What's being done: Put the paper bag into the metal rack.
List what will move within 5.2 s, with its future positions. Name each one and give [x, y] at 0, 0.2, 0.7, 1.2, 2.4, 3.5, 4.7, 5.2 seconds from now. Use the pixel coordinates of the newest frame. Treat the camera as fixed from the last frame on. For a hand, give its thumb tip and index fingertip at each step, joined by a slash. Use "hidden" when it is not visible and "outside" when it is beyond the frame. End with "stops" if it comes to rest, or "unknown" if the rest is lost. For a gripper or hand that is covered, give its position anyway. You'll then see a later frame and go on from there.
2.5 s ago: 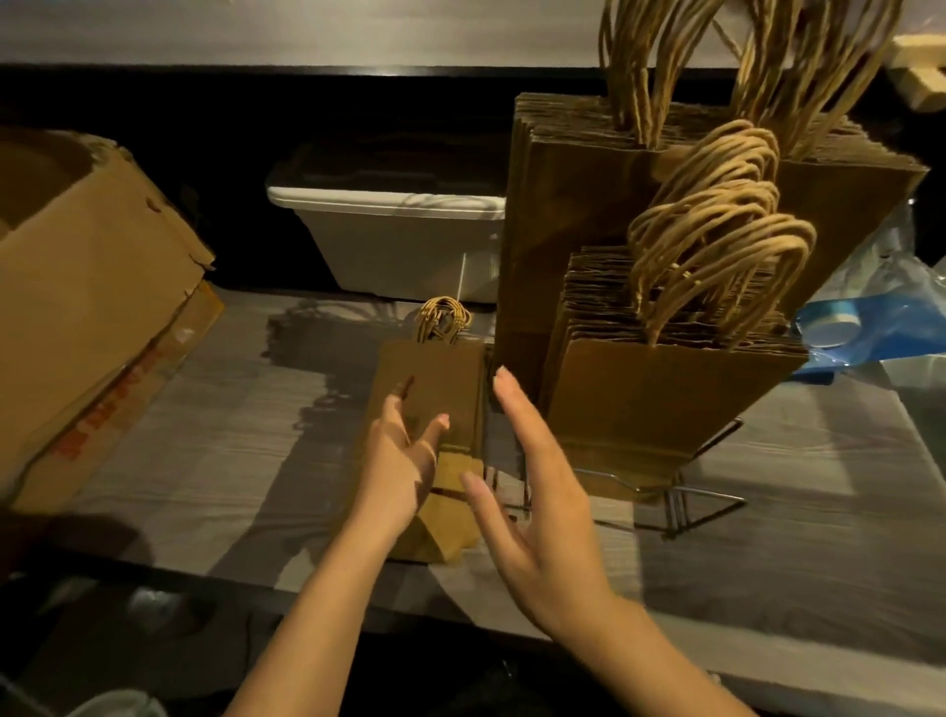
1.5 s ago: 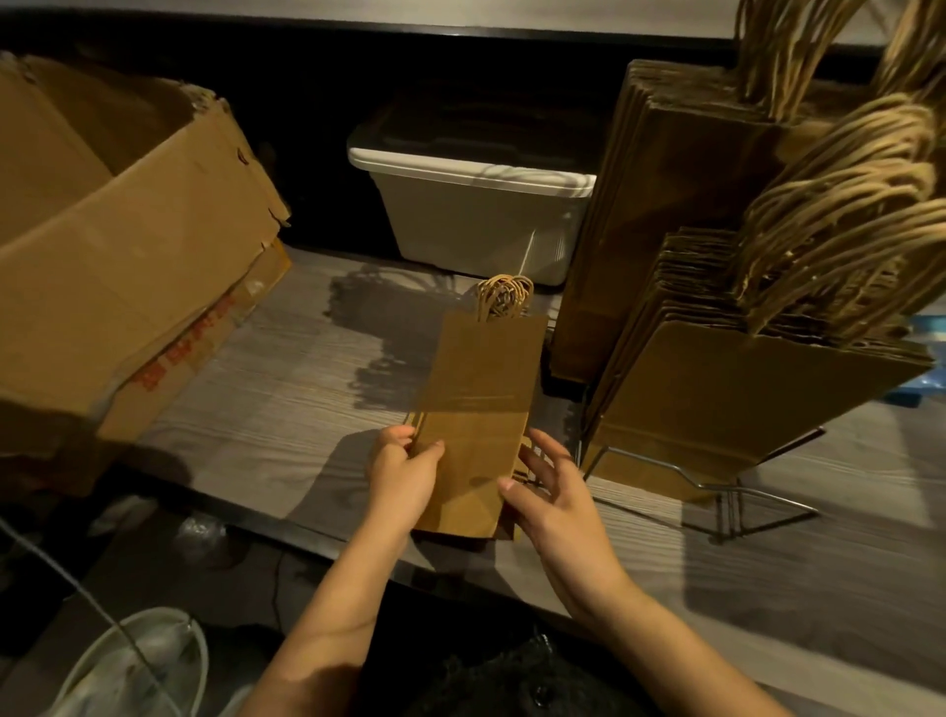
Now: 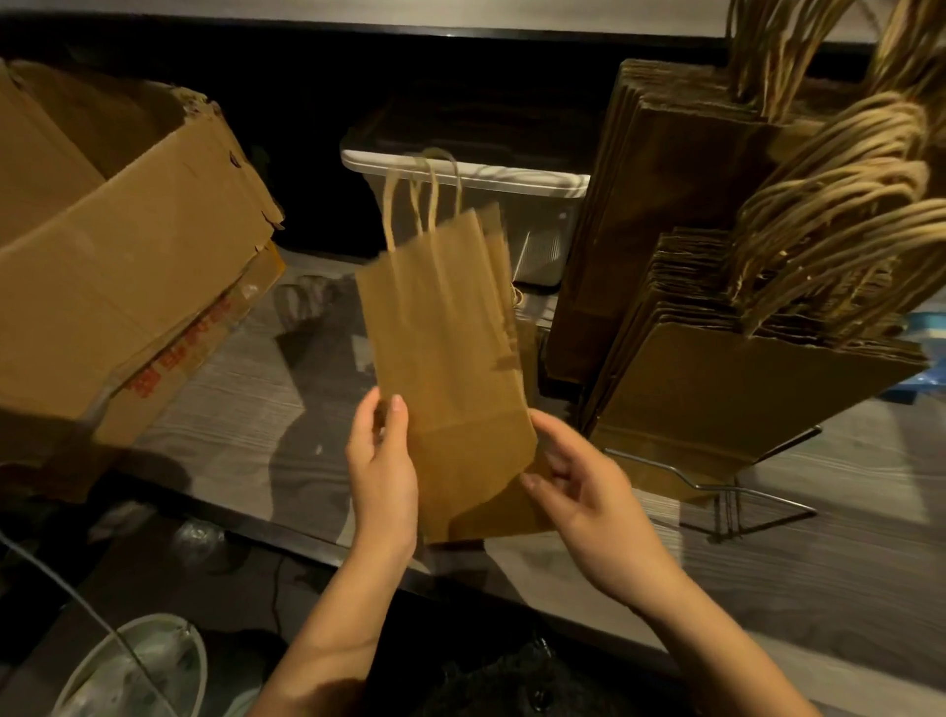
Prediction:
small brown paper bags with handles: [451, 377] [471, 289] [777, 236] [715, 389] [722, 416] [722, 416] hidden hidden
small brown paper bags with handles: hidden hidden [483, 404] [483, 404] [483, 404] [429, 415] [804, 312] [759, 409]
left hand: [391, 390]/[377, 372] [393, 347]/[392, 320] [632, 278]/[670, 250] [642, 361]/[633, 328] [459, 437]/[440, 410] [393, 436]/[400, 408] [666, 274]/[680, 199] [672, 396]/[637, 315]
right hand: [517, 472]/[501, 405] [574, 442]/[586, 375] [773, 394]/[852, 353] [777, 421]/[855, 387] [526, 516]/[529, 451] [494, 498]/[519, 429] [818, 395]/[880, 317] [769, 450]/[929, 380]

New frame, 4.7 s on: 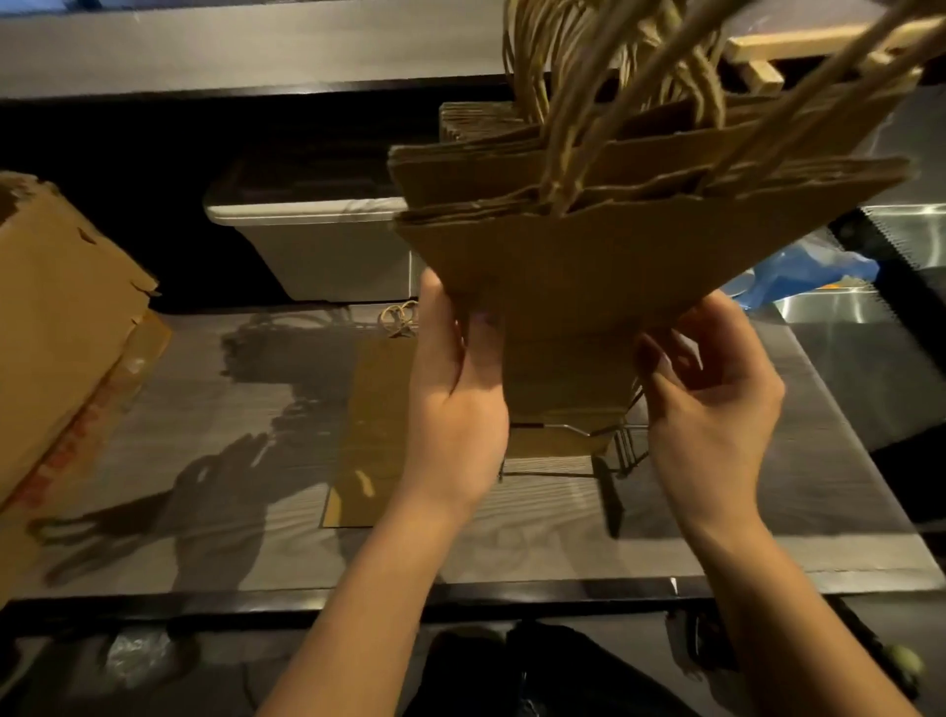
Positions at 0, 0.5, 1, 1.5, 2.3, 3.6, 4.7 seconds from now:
small brown paper bags with handles: [591, 288] [598, 365] [617, 346] [595, 375] [610, 390] [728, 375] [555, 386]
left hand: [490, 282]/[483, 226] [540, 368]/[503, 309] [587, 382]/[509, 305] [569, 411]/[501, 343] [558, 436]/[498, 361] [552, 366]/[507, 327] [554, 354]/[505, 302]
right hand: [631, 342]/[654, 277] [628, 391]/[704, 313] [612, 382]/[727, 301] [600, 410]/[702, 314] [582, 439]/[690, 372] [859, 312]/[833, 305] [592, 302]/[642, 180]

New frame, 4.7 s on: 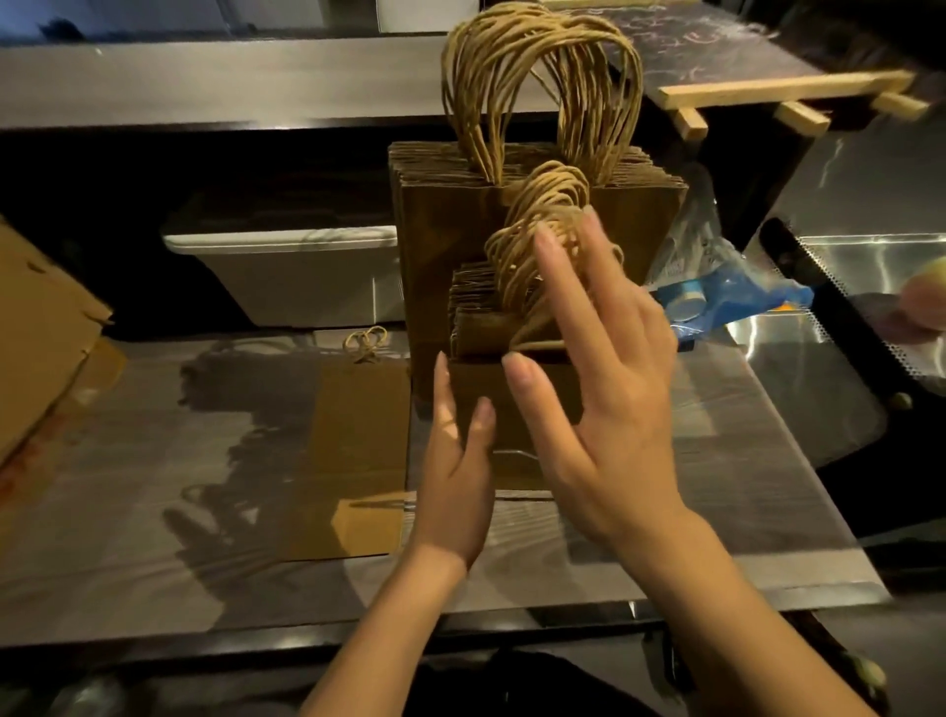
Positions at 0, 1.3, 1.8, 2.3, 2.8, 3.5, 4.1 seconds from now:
small brown paper bags with handles: [503, 414] [568, 433] [568, 433] [568, 433] [568, 433] hidden hidden
small brown paper bag with handles: [355, 455] [352, 454] [364, 471] [354, 468] [429, 330] [541, 372] [534, 418]
stack of small brown paper bags: [503, 318] [503, 318] [503, 318] [503, 318] [503, 318] [503, 318] [538, 332]
left hand: [491, 385]/[449, 333] [305, 507]/[295, 487] [303, 503]/[281, 498] [346, 514]/[343, 488] [397, 405]/[409, 387] [471, 406]/[475, 378] [513, 391]/[453, 269]
right hand: [511, 339]/[552, 226] [348, 552]/[366, 490] [389, 527]/[395, 488] [458, 529]/[432, 513] [546, 438]/[559, 400] [586, 436]/[599, 411] [573, 368]/[610, 274]

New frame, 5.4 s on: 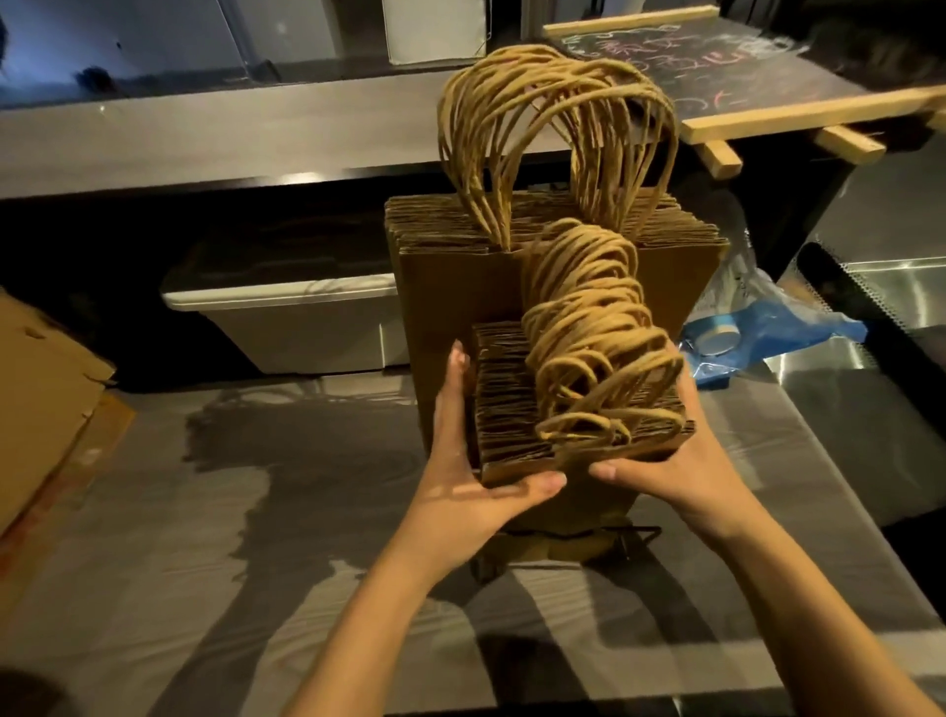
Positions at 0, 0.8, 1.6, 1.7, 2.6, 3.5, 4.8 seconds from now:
small brown paper bag with handles: [569, 495] [577, 488] [581, 528] [576, 513] hidden hidden [568, 496]
stack of large brown paper bags: [547, 281] [547, 281] [547, 281] [547, 281] [533, 255] [542, 256] [553, 276]
left hand: [582, 487]/[463, 330] [555, 408]/[473, 319] [570, 521]/[488, 413] [557, 511]/[467, 380] [479, 234]/[428, 178] [463, 306]/[448, 281] [485, 370]/[466, 310]
right hand: [588, 478]/[632, 323] [596, 458]/[623, 353] [592, 511]/[612, 416] [621, 450]/[659, 345] [631, 209]/[645, 182] [642, 232]/[648, 191] [686, 386]/[662, 307]

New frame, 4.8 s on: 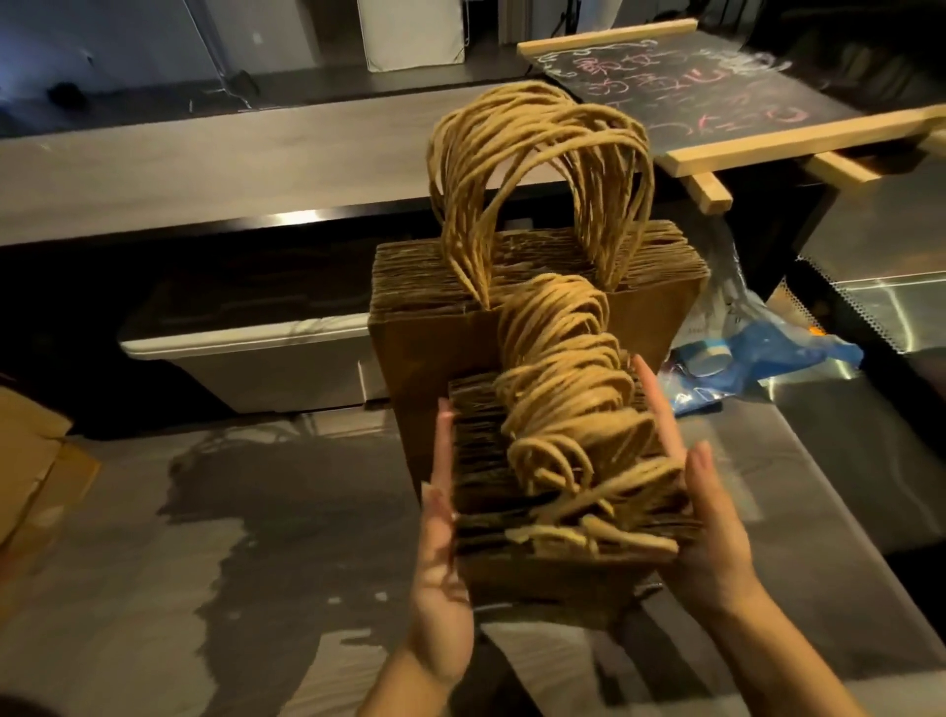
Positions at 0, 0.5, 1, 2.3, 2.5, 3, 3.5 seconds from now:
small brown paper bag with handles: [562, 584] [581, 637] [546, 556] [559, 577] [563, 586] [550, 597] [550, 597]
stack of small brown paper bags: [562, 466] [575, 523] [549, 452] [552, 457] [557, 472] stops
left hand: [461, 459]/[444, 367] [571, 640]/[464, 400] [556, 511]/[510, 350] [544, 511]/[439, 368] [568, 511]/[442, 359] [532, 397]/[437, 242] [558, 436]/[387, 271]
right hand: [688, 474]/[655, 364] [742, 523]/[672, 368] [575, 525]/[585, 329] [557, 517]/[614, 332] [570, 520]/[633, 322] [618, 343]/[665, 193] [668, 352]/[694, 260]

